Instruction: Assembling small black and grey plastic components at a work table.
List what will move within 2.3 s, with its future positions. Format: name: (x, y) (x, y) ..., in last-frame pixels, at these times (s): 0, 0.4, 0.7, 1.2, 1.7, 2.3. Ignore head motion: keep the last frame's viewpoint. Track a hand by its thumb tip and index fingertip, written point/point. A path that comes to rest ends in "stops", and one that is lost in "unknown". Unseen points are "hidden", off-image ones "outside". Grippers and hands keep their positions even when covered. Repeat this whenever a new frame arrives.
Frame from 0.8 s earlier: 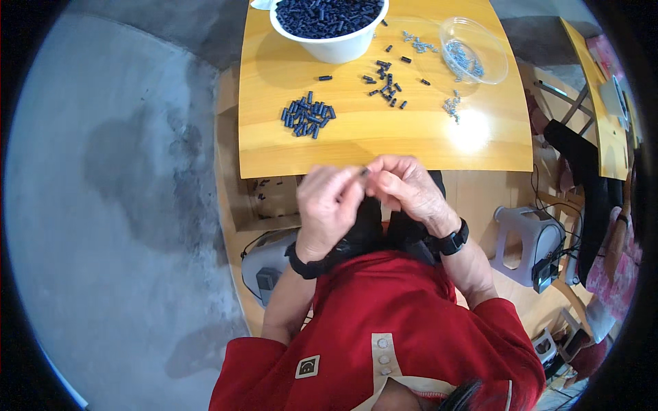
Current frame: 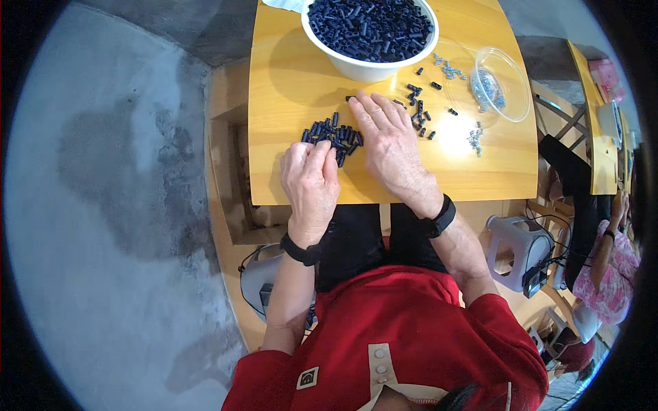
long black plastic cylinder: (350, 99) (343, 118) stops
short black plastic sleeve: (419, 105) (419, 105) (419, 105) (428, 134) (436, 171) (415, 191)
left hand: (332, 153)/(329, 143) (328, 146)/(325, 140) (329, 146)/(326, 139) (348, 159)/(346, 154) (405, 190)/(406, 177) (411, 196)/(411, 188)
right hand: (372, 137)/(359, 102) (370, 145)/(361, 118) (430, 109)/(432, 102) (419, 105)/(422, 100) (446, 166)/(437, 165) (428, 193)/(422, 203)

